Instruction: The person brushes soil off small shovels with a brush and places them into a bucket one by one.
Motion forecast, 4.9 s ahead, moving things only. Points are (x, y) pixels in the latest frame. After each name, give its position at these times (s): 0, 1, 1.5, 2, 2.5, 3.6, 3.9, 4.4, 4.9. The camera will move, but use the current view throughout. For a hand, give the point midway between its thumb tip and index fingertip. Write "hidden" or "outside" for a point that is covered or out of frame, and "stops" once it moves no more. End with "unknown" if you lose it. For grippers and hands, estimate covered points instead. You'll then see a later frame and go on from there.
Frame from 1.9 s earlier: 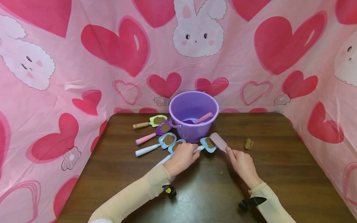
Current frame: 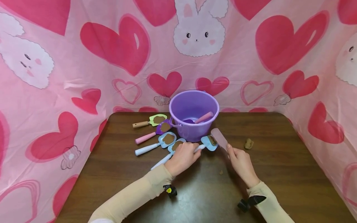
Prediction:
pink scrubbing brush: (223, 142) (225, 142) (221, 143) (222, 142) (232, 139) (231, 142) (225, 148) (219, 154) (221, 152)
right hand: (229, 154) (234, 152) (229, 153) (230, 153) (238, 150) (232, 152) (227, 156) (218, 161) (221, 160)

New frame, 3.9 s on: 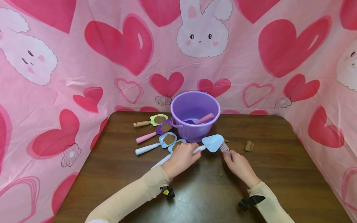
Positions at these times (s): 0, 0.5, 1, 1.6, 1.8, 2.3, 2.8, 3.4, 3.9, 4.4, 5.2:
pink scrubbing brush: (225, 150) (219, 156) (221, 154) (227, 152) (227, 152) (225, 154) (226, 152) (226, 152) (229, 150) (228, 151) (225, 151)
right hand: (227, 158) (218, 162) (222, 162) (228, 161) (227, 161) (225, 162) (227, 162) (227, 161) (230, 159) (230, 160) (227, 160)

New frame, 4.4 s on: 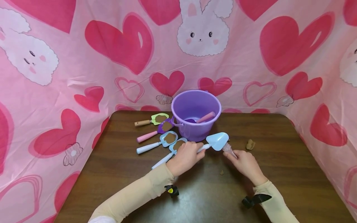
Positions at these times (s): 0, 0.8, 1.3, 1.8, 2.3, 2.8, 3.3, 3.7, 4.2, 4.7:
pink scrubbing brush: (229, 150) (226, 150) (230, 148) (235, 144) (226, 151) (233, 147) (231, 150) (235, 146) (236, 149) (234, 149)
light blue toy shovel: (209, 145) (210, 143) (211, 144) (211, 145) (210, 144) (211, 148) (211, 149) (211, 149) (209, 147) (187, 114)
left hand: (202, 153) (204, 150) (206, 149) (204, 153) (205, 151) (204, 155) (204, 155) (205, 153) (201, 152) (182, 119)

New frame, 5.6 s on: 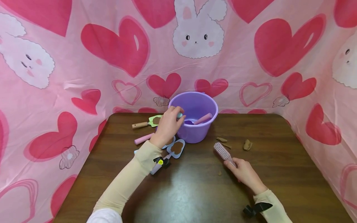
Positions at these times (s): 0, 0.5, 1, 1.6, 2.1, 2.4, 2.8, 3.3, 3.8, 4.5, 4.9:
pink scrubbing brush: (226, 155) (227, 153) (226, 152) (223, 153) (219, 154) (217, 153) (214, 150) (214, 151) (218, 148) (215, 146) (214, 148)
light blue toy shovel: (183, 119) (198, 124) stops
light blue toy shovel: (171, 154) (171, 154) (171, 154) (170, 154) (171, 153) (181, 153) (196, 150) (202, 149) stops
left hand: (184, 114) (170, 122) (166, 162) (162, 162) (164, 160) (172, 160) (190, 156) (196, 155) stops
right hand: (227, 166) (230, 165) (229, 163) (230, 161) (227, 161) (226, 161) (220, 158) stops

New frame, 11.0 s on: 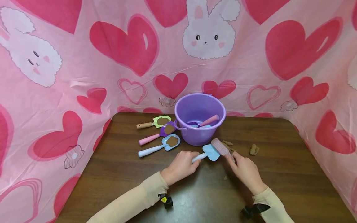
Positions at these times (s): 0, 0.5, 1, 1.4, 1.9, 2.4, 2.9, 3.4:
pink scrubbing brush: (224, 151) (221, 154) (231, 149) (229, 156) (223, 161) (228, 157) stops
right hand: (232, 161) (229, 166) (236, 159) (232, 163) (223, 169) (229, 165) stops

